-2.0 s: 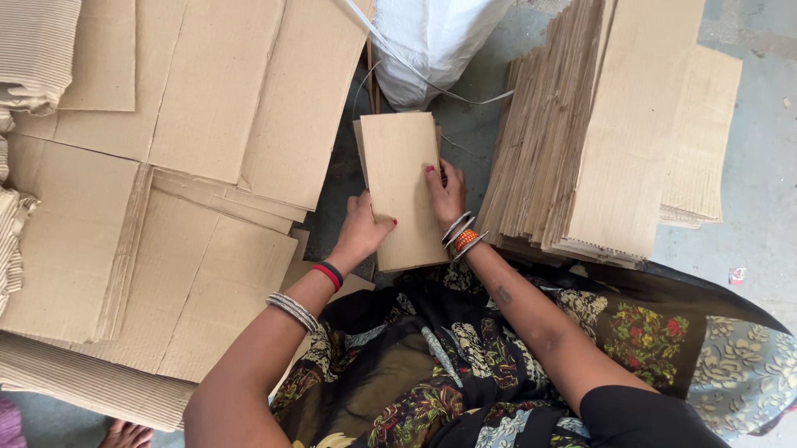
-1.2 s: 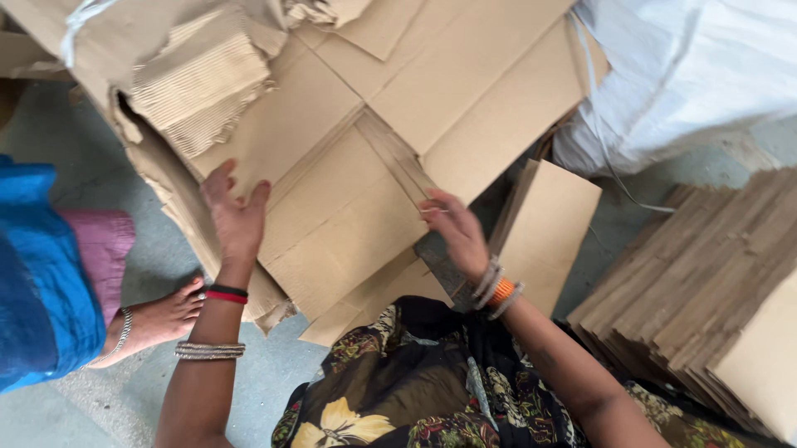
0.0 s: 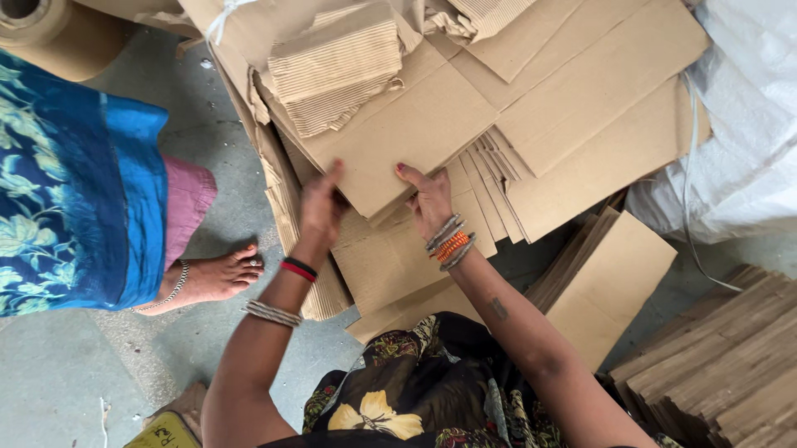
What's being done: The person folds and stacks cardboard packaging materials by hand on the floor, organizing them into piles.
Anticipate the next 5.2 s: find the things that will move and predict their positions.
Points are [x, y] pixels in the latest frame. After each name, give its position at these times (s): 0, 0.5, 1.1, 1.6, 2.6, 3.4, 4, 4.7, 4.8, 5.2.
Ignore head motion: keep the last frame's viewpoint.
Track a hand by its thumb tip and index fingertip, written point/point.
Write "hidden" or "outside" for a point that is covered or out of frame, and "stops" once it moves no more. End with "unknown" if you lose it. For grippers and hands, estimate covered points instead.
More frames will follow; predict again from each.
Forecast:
bundle of scored cardboard sheets: [386, 131] [413, 145] [433, 202] [444, 229] [432, 219] [445, 196] [436, 213] [429, 214] [429, 216] [428, 221]
left hand: [341, 165]/[342, 161] [353, 164]/[349, 159] [303, 154]/[313, 146] [351, 220]/[359, 225] [324, 235]/[336, 217] [384, 187]/[366, 101] [377, 192]/[374, 122] [376, 184]/[371, 107] [371, 179]/[352, 108] [353, 192]/[316, 146]
right hand: [399, 166]/[418, 158] [417, 191]/[419, 184] [494, 286]/[486, 274] [532, 301]/[527, 279] [551, 295]/[541, 253] [534, 254]/[530, 233] [532, 240]/[530, 221] [528, 244]/[524, 226] stops

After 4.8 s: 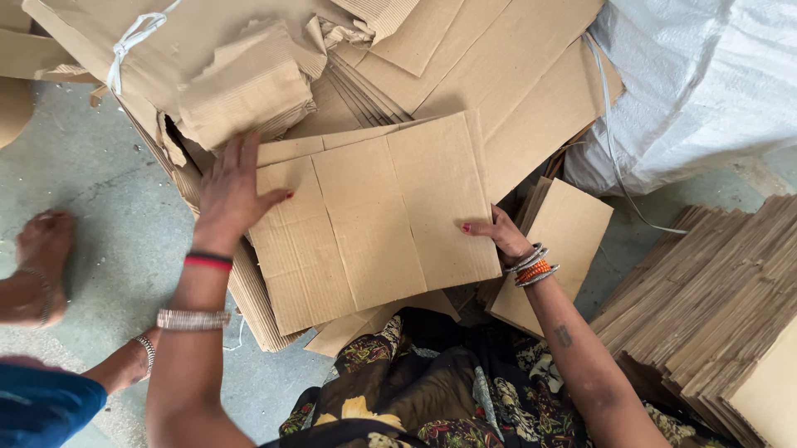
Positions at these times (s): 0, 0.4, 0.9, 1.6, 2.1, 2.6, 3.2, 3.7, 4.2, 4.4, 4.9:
bundle of scored cardboard sheets: [371, 220] [369, 226] [375, 216] [397, 257] [426, 260] [393, 228] [363, 216] [381, 228] [373, 220] stops
left hand: [292, 199]/[254, 134] [278, 217]/[227, 179] [280, 174]/[236, 143] [271, 261]/[274, 246] [342, 236]/[349, 229] [277, 228]/[275, 214] [291, 217]/[260, 201] [302, 223]/[255, 211] [294, 224]/[240, 212] [294, 218]/[235, 198] [361, 195]/[348, 131]
right hand: [466, 229]/[463, 212] [466, 228]/[463, 214] [465, 226]/[461, 214] [489, 231]/[489, 243] [505, 246]/[467, 246] [500, 239]/[492, 215] [457, 197]/[464, 181] [478, 185]/[491, 166] [467, 172]/[486, 144] [453, 181]/[481, 152] [469, 202]/[487, 166]

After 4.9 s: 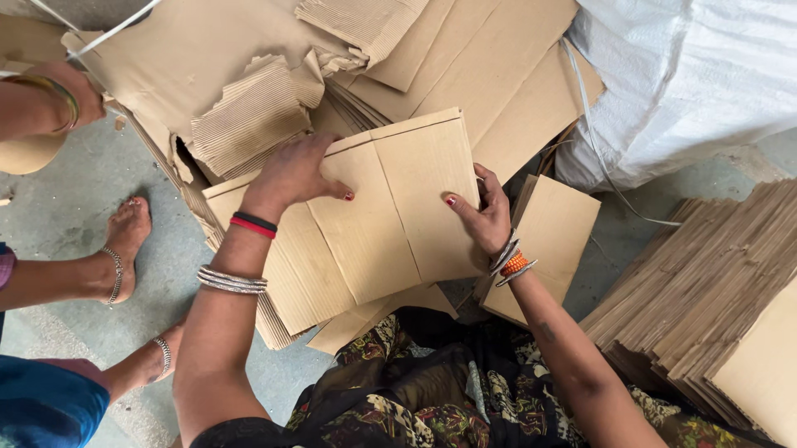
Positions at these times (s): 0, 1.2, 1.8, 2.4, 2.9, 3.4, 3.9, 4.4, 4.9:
bundle of scored cardboard sheets: [355, 221] [340, 254] [334, 267] [343, 273] [305, 256] [248, 289] [302, 272] [326, 271] [410, 219]
bundle of narrow cardboard panels: hidden hidden hidden [594, 262] [544, 270] [675, 180] [579, 249] [560, 244] [603, 266]
left hand: [348, 198]/[335, 141] [398, 266]/[400, 230] [383, 265]/[401, 242] [389, 304]/[406, 260] [381, 275]/[396, 241] [249, 296]/[243, 247] [263, 317]/[280, 269] [276, 316]/[300, 261] [421, 227]/[405, 152]
right hand: [449, 199]/[465, 165] [448, 265]/[443, 231] [473, 280]/[468, 243] [535, 292]/[514, 269] [518, 267]/[497, 242] [706, 165]/[676, 87] [572, 216]/[562, 193] [558, 202]/[558, 148] [444, 232]/[428, 188]

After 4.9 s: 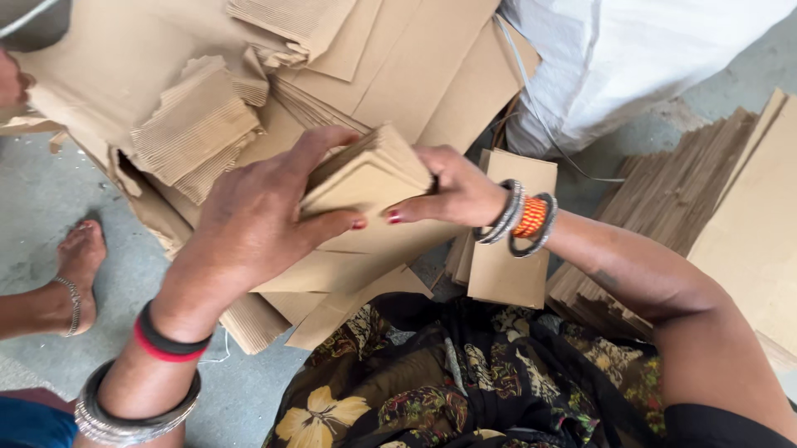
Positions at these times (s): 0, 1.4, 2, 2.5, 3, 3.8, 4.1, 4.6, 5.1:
bundle of scored cardboard sheets: [355, 205] [381, 287] [402, 280] [443, 343] [422, 235] [392, 162] [384, 171] [472, 186] [513, 223]
left hand: [362, 212]/[334, 136] [357, 308]/[372, 284] [371, 305]/[379, 282] [402, 413]/[414, 381] [225, 310]/[216, 268] [264, 196]/[272, 175] [269, 206]/[287, 187] [377, 236]/[390, 231] [465, 294]/[470, 303]
right hand: [394, 216]/[373, 173] [426, 306]/[411, 278] [447, 295]/[436, 262] [490, 411]/[482, 383] [667, 168]/[640, 148] [489, 90]/[523, 44] [467, 94]/[461, 59] [521, 111]/[520, 71] [513, 167]/[507, 133]

